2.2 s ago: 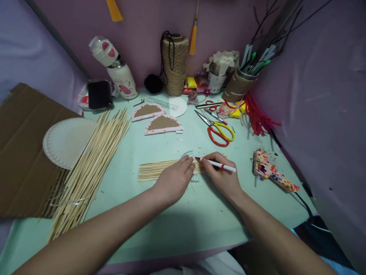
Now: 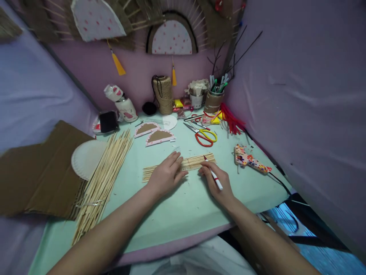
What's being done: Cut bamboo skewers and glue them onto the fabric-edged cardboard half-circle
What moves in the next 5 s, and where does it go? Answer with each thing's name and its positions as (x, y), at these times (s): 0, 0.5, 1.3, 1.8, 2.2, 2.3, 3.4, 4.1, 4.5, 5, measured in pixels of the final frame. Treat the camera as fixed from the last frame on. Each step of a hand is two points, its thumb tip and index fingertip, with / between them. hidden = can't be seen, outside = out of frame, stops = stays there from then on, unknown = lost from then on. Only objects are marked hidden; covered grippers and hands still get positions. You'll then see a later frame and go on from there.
white and red marker pen: (213, 174) (214, 176) (212, 178) (219, 161) (188, 143) (186, 144) (180, 147) hidden hidden hidden
small white marker cap: (173, 141) (173, 141) (173, 141) (173, 142) (166, 155) (166, 157) (168, 157) hidden hidden hidden
clear plastic protractor: (177, 154) (168, 150) (177, 130) stops
left hand: (186, 172)/(184, 159) (169, 146)/(163, 138) (174, 125)/(167, 119) (175, 141)/(175, 142) (166, 155)/(165, 155) (167, 156)/(166, 155) (168, 158)/(169, 160) (161, 157)/(161, 149) (164, 161)/(164, 151) (171, 165)/(175, 165)
right hand: (204, 169)/(201, 165) (205, 170)/(201, 168) (204, 174)/(199, 169) (204, 156)/(198, 160) (178, 141)/(180, 148) (177, 142)/(180, 149) (184, 141)/(185, 145) unknown

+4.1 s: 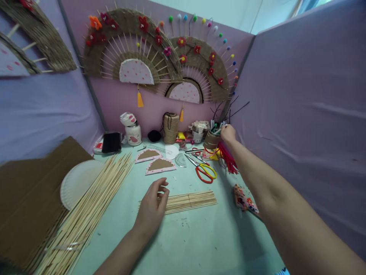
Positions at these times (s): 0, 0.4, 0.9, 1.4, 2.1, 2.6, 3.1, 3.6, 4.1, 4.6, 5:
green and black pruning shears: (216, 128) (216, 128) (216, 128) (216, 128) (216, 128) (218, 127) (227, 118) (189, 157) (159, 169) (178, 173) (172, 179)
small bunch of bamboo skewers: hidden hidden hidden (163, 198) (146, 204) (142, 201) (144, 202) (142, 169) (148, 182) (156, 187) (149, 179)
left hand: (167, 191)/(167, 181) (169, 195)/(170, 184) (173, 200)/(176, 200) (177, 192)/(179, 195) (161, 190)/(167, 186) (158, 190)/(166, 186) (160, 187)/(166, 185) (153, 176)/(157, 181) (164, 183)/(165, 181) (167, 189)/(168, 189) (160, 185)/(163, 175)

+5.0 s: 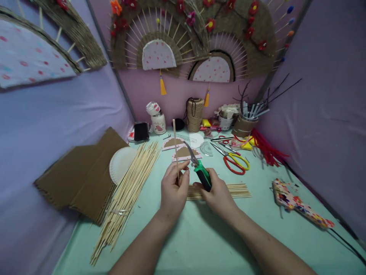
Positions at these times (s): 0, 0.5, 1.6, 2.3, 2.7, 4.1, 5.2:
green and black pruning shears: (198, 166) (200, 163) (212, 178) (220, 186) (220, 186) (227, 195) (243, 197)
small bunch of bamboo skewers: (177, 164) (174, 157) (200, 159) (209, 170) (209, 169) (210, 180) (188, 175)
left hand: (188, 171)/(190, 161) (185, 166)/(187, 162) (202, 161)/(203, 173) (212, 170)/(211, 182) (212, 170)/(210, 182) (215, 179)/(214, 187) (207, 178)/(208, 182)
right hand: (196, 183)/(201, 174) (199, 179)/(204, 163) (216, 205)/(208, 182) (223, 217)/(214, 200) (223, 217)/(213, 200) (230, 227)/(226, 218) (244, 228)/(234, 217)

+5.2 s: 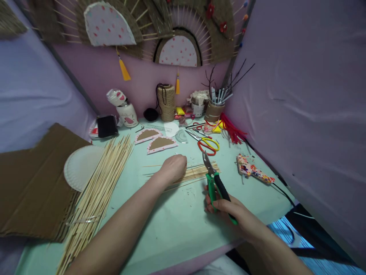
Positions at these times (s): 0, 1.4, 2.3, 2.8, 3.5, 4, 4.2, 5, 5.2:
green and black pruning shears: (212, 176) (201, 175) (200, 173) (200, 173) (200, 174) (199, 175) (207, 170) (211, 170) (211, 170)
small bunch of bamboo skewers: (163, 166) (183, 153) (184, 155) (184, 155) (184, 156) (184, 156) (183, 157) (160, 173) (158, 172)
left hand: (182, 165)/(183, 168) (189, 156)/(190, 158) (190, 159)/(191, 163) (190, 158)/(189, 164) (189, 159)/(190, 164) (189, 160)/(188, 166) (185, 160)/(186, 165) (182, 169)/(185, 173) (183, 164)/(185, 167)
right hand: (213, 202)/(205, 194) (205, 205)/(199, 197) (203, 203)/(199, 197) (203, 204)/(197, 197) (202, 202)/(198, 195) (201, 200)/(199, 194) (205, 193)/(201, 189) (210, 194)/(204, 185) (210, 195)/(205, 190)

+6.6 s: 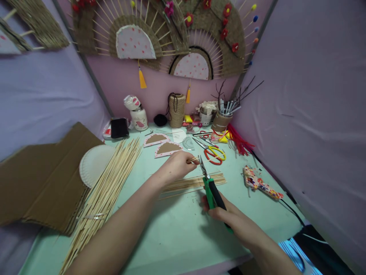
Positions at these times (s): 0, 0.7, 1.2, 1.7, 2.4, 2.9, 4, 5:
green and black pruning shears: (208, 180) (207, 181) (207, 182) (210, 182) (217, 179) (217, 179) (206, 179) (206, 180)
small bunch of bamboo skewers: (192, 160) (191, 161) (192, 161) (192, 161) (166, 173) (167, 177) (187, 157) (189, 159)
left hand: (195, 166)/(198, 166) (195, 167)/(195, 170) (194, 168)/(195, 172) (194, 168)/(196, 170) (188, 167)/(189, 172) (189, 173)/(190, 178) (194, 162)/(197, 164) (194, 165)/(197, 166)
right hand: (211, 210)/(203, 200) (210, 211)/(203, 203) (210, 210)/(204, 198) (210, 208)/(208, 202) (216, 204)/(211, 195) (217, 204)/(211, 196) (210, 209)/(205, 200) (209, 208)/(204, 202)

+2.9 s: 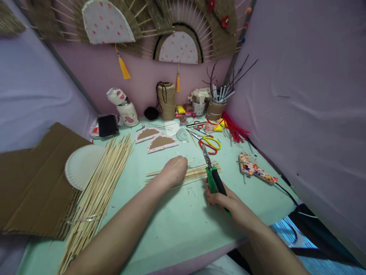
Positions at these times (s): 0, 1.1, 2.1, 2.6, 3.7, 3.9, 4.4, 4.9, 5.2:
green and black pruning shears: (210, 170) (199, 171) (199, 172) (198, 175) (214, 168) (214, 168) (207, 171) (200, 173) (200, 172)
small bunch of bamboo skewers: (160, 172) (178, 150) (181, 152) (182, 155) (161, 172) (161, 173) (177, 149) (181, 150) (184, 152)
left hand: (183, 166)/(184, 171) (185, 155)/(189, 156) (186, 158)/(190, 159) (185, 161)/(188, 163) (184, 169)/(185, 172) (185, 169)/(186, 172) (182, 154)/(184, 154) (187, 156)/(189, 156) (188, 158)/(191, 158)
right hand: (211, 195)/(205, 187) (203, 202)/(198, 192) (202, 201)/(198, 194) (201, 200)/(199, 194) (213, 192)/(205, 180) (213, 192)/(205, 181) (210, 199)/(204, 191) (205, 203)/(199, 192) (206, 201)/(198, 191)

